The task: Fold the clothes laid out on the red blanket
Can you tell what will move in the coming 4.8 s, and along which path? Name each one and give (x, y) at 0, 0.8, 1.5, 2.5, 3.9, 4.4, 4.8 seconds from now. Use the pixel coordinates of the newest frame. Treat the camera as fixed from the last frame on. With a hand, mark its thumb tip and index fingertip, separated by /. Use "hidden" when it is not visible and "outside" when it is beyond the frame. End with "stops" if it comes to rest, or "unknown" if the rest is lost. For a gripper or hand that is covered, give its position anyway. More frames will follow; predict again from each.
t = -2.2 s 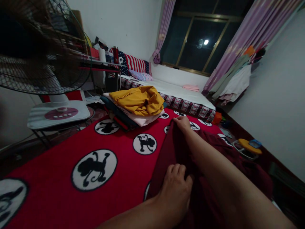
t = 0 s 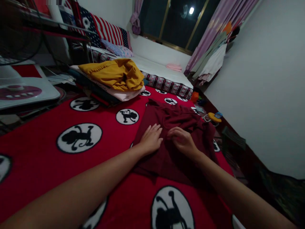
maroon sweatshirt: (176, 137) (180, 135) (175, 141) (173, 140) (171, 140) (175, 137) (180, 140)
left hand: (162, 139)/(163, 129) (160, 140)/(164, 133) (161, 132)/(161, 123) stops
right hand: (174, 138)/(168, 138) (165, 161)/(157, 160) (190, 127)/(194, 124) (168, 109)/(168, 109) (152, 109)/(153, 106) (192, 142)/(188, 127) (222, 115)/(217, 115)

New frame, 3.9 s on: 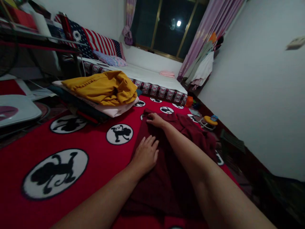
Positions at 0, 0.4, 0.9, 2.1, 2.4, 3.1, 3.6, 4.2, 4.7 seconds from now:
maroon sweatshirt: (171, 156) (175, 153) (181, 157) (179, 155) (180, 162) (178, 156) (176, 160) (175, 158) (177, 154)
left hand: (158, 150)/(159, 141) (158, 151)/(160, 142) (158, 151)/(161, 142) (159, 151)/(162, 143) (132, 132)/(126, 119) (148, 138)/(153, 132) (191, 137)/(185, 136) (169, 112)/(166, 112) (141, 131)/(139, 130)
right hand: (148, 121)/(148, 118) (194, 158)/(188, 140) (224, 129)/(218, 127) (268, 136)/(270, 146) (226, 91)/(215, 95) (161, 154)/(162, 151) (160, 159)/(155, 150) (172, 147)/(169, 145) (173, 145)/(169, 143)

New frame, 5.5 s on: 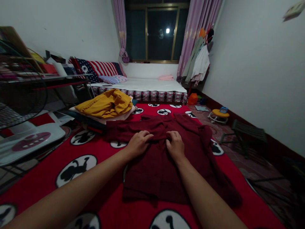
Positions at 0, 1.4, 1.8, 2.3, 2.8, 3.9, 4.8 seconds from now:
left hand: (148, 144)/(154, 137) (157, 147)/(164, 146) (154, 148)/(162, 145) (145, 144)/(153, 142) (124, 140)/(116, 135) (153, 139)/(154, 132) (156, 143)/(158, 137)
right hand: (168, 139)/(166, 133) (164, 124)/(166, 122) (169, 128)/(168, 123) (176, 149)/(172, 148) (146, 154)/(145, 143) (172, 134)/(172, 130) (157, 145)/(158, 137)

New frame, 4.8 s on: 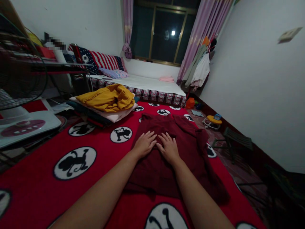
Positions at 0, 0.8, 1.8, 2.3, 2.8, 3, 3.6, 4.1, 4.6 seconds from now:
left hand: (156, 142)/(157, 136) (151, 135)/(153, 133) (146, 135)/(150, 129) (155, 144)/(158, 138) stops
right hand: (157, 143)/(157, 136) (167, 139)/(175, 133) (187, 133)/(187, 132) (236, 133)/(242, 128) (174, 134)/(180, 130) (187, 120)/(187, 122) (188, 128)/(190, 129) (167, 124)/(169, 127) (143, 111)/(143, 110)

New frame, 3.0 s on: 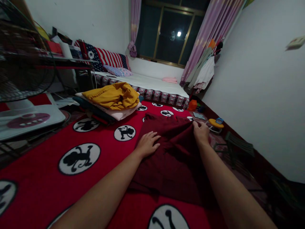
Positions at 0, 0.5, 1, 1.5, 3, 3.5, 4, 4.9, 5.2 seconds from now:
left hand: (160, 144)/(161, 137) (160, 144)/(161, 137) (160, 144)/(161, 137) (160, 144)/(161, 136) (160, 143)/(161, 137) (160, 143)/(161, 136) (159, 143)/(161, 135) (149, 131)/(152, 127) (151, 145)/(157, 142)
right hand: (191, 123)/(191, 124) (192, 130)/(193, 131) (171, 125)/(173, 128) (147, 111)/(147, 110) (148, 113)/(149, 113) (150, 109)/(150, 112) (149, 112)/(151, 113) (169, 178)/(148, 170) (164, 180)/(147, 175)

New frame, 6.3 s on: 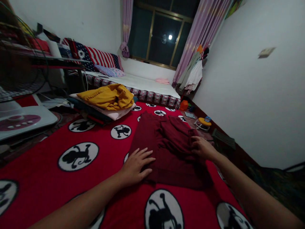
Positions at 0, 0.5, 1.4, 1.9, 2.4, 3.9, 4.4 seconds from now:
left hand: (150, 171)/(156, 160) (142, 148)/(144, 143) (164, 124)/(159, 122) (151, 114)/(147, 117) (149, 118)/(147, 119) (150, 156)/(157, 154) (145, 143)/(147, 142)
right hand: (193, 150)/(192, 149) (161, 146)/(159, 144) (140, 179)/(140, 170) (162, 149)/(159, 148) (167, 138)/(165, 137) (172, 160)/(166, 154) (163, 157)/(157, 151)

